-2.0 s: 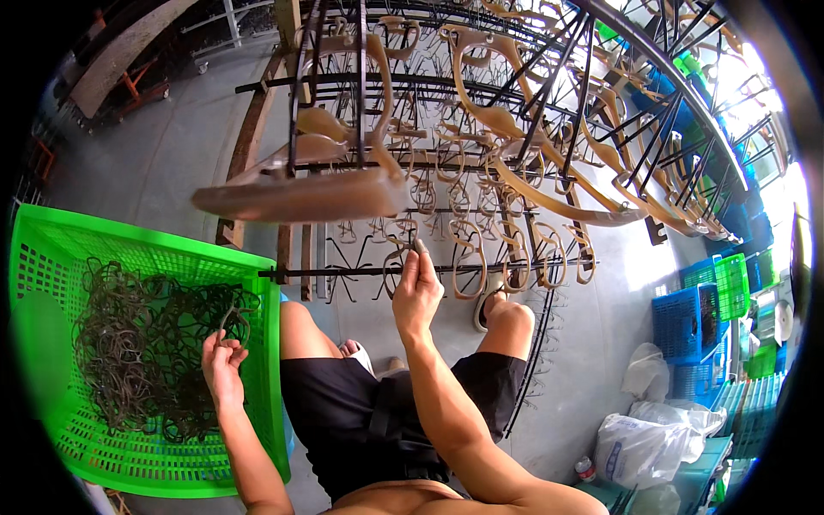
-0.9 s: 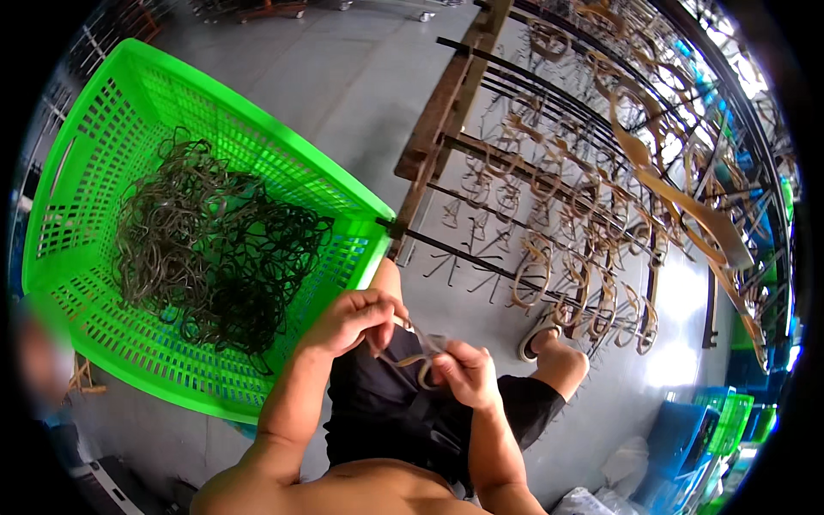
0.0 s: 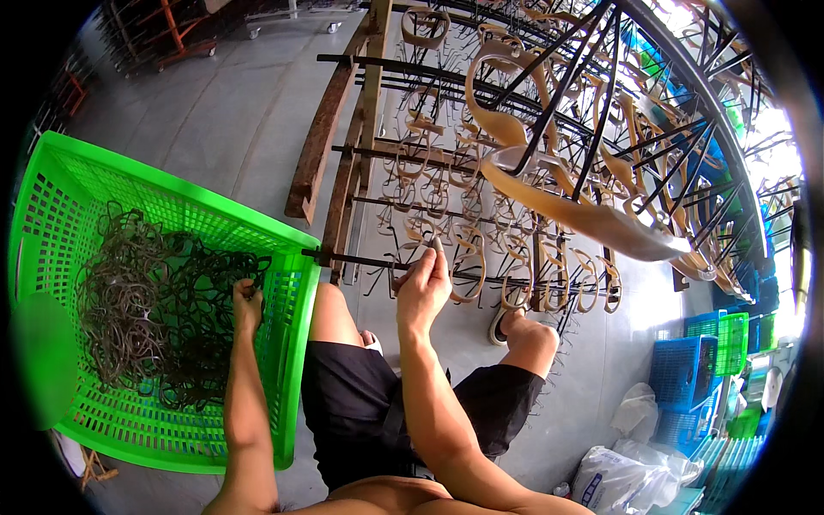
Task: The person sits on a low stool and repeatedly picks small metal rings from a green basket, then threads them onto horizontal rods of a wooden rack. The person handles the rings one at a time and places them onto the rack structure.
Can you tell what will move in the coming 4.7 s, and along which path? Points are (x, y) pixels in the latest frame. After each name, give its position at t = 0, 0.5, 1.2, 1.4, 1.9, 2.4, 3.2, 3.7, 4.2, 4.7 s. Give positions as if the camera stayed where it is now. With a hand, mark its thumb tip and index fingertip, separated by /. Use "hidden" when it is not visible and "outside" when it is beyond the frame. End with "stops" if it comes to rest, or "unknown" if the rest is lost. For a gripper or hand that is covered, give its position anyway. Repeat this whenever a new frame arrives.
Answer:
translucent brown eyeglass frame: (422, 255) (427, 255) (417, 253) (425, 260) (412, 273) stops
translucent brown eyeglass frame: hidden (239, 293) (249, 308) (248, 299) (265, 299) (427, 405) (600, 287) (599, 286) (598, 286) (593, 282)
translucent brown eyeglass frame: hidden hidden (251, 327) (243, 335) (243, 344) (365, 352) (466, 380) (461, 374) (457, 368) (459, 366)
left hand: (257, 292)/(250, 282) (242, 292)/(224, 277) (246, 310)/(233, 294) (232, 321)/(218, 298) (234, 341)/(219, 304) (357, 376)/(374, 342) (465, 401)/(468, 386) (461, 389)/(458, 386) (458, 382)/(455, 379) (458, 376)/(449, 372)
right hand: (431, 251)/(419, 249) (438, 254)/(424, 248) (419, 251)/(419, 247) (427, 254)/(422, 244) (420, 288)/(420, 280) (444, 403)/(443, 384) (606, 288)/(601, 283) (605, 287)/(600, 282) (608, 288)/(602, 283) (602, 284)/(598, 278)

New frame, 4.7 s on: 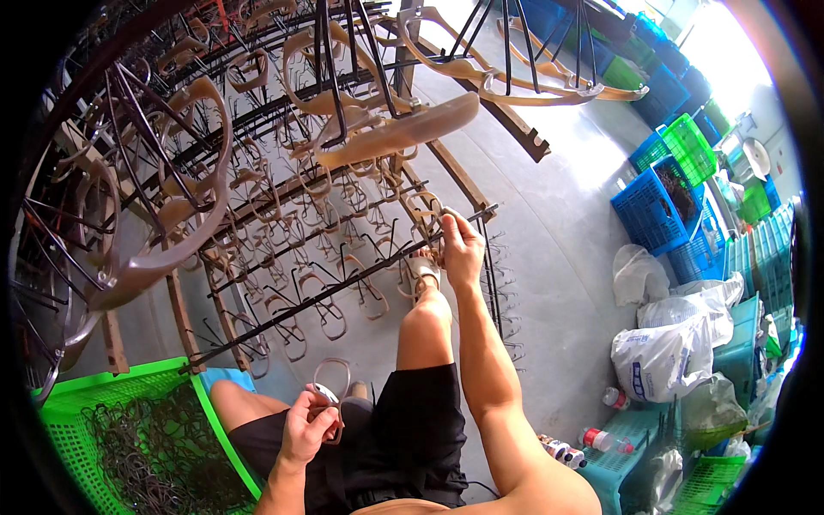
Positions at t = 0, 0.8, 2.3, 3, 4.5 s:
translucent brown eyeglass frame: (330, 399) (379, 294) (397, 235) hidden (387, 250)
left hand: (331, 410)/(327, 408) (309, 369)/(306, 351) (197, 434)/(203, 434) (209, 412)/(200, 406) (191, 440)/(193, 439)
right hand: (447, 217)/(442, 212) (392, 312)/(384, 299) (409, 232)/(405, 226) (331, 337)/(323, 337) (375, 251)/(366, 249)

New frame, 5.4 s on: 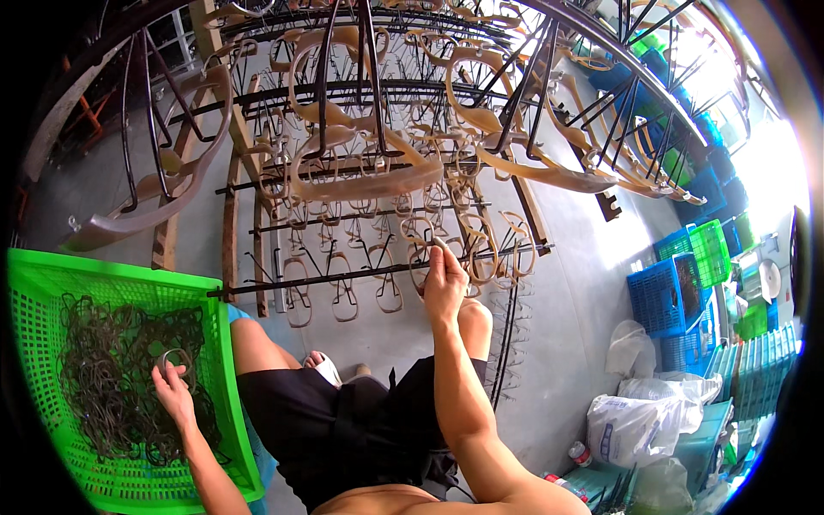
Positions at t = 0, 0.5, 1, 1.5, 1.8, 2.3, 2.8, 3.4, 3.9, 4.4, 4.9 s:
translucent brown eyeglass frame: (175, 368) (164, 347) (286, 370) (401, 269) (394, 256) (386, 257) (369, 261) (384, 257) (372, 260) stops
translucent brown eyeglass frame: hidden (160, 359) (282, 390) (317, 414) (293, 391) (291, 391) (289, 372) (292, 363) (299, 392) (344, 294) (345, 274)
translucent brown eyeglass frame: hidden (165, 372) (287, 404) (326, 428) (292, 403) (289, 400) (287, 386) (297, 384) (304, 421) (316, 350) (275, 369)
left hand: (166, 364)/(166, 360) (144, 381)/(149, 378) (262, 386)/(261, 366) (314, 399)/(316, 379) (283, 389)/(285, 372) (278, 381)/(288, 380) (260, 376)/(269, 374) (252, 360)/(265, 364) (249, 366)/(266, 365) (307, 366)/(304, 360) (273, 378)/(268, 365)
right hand: (436, 249)/(429, 247) (442, 250)/(443, 246) (327, 333)/(321, 323) (412, 286)/(415, 274) (405, 258)/(403, 250) (404, 255)/(392, 252) (381, 257)/(377, 249) (394, 250)/(386, 248) (335, 379)/(329, 368) (343, 317)/(351, 292) (353, 259)/(349, 257)

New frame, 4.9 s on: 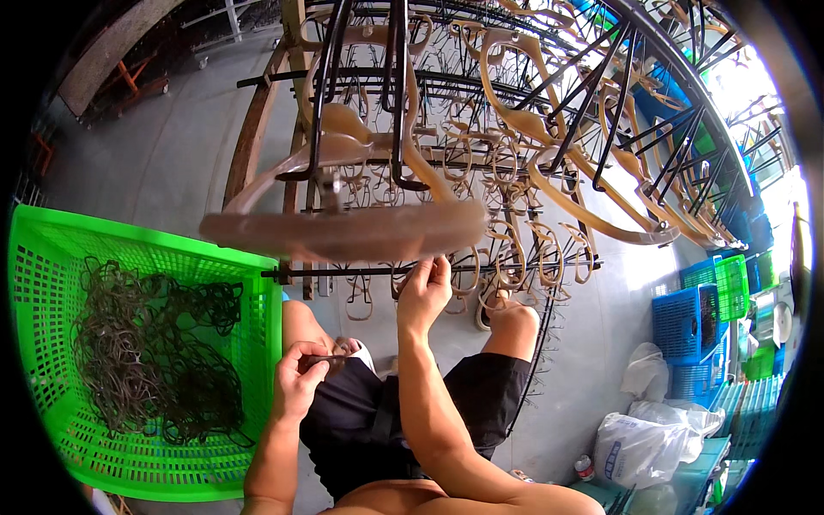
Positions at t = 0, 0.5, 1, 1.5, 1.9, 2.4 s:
translucent brown eyeglass frame: (420, 268) (411, 262) (403, 256) stops
translucent brown eyeglass frame: (330, 357) (334, 352) (328, 354) (387, 364) (447, 292) (424, 290)
left hand: (326, 366)/(322, 352) (328, 363)/(323, 353) (308, 357)/(297, 353) (313, 312)/(325, 301) (392, 267)/(393, 266) (396, 276)/(399, 275)
right hand: (428, 253)/(421, 250) (404, 258)/(405, 246) (410, 261)/(414, 250) (403, 341)/(397, 344) (476, 300)/(463, 291) (449, 299)/(440, 287)

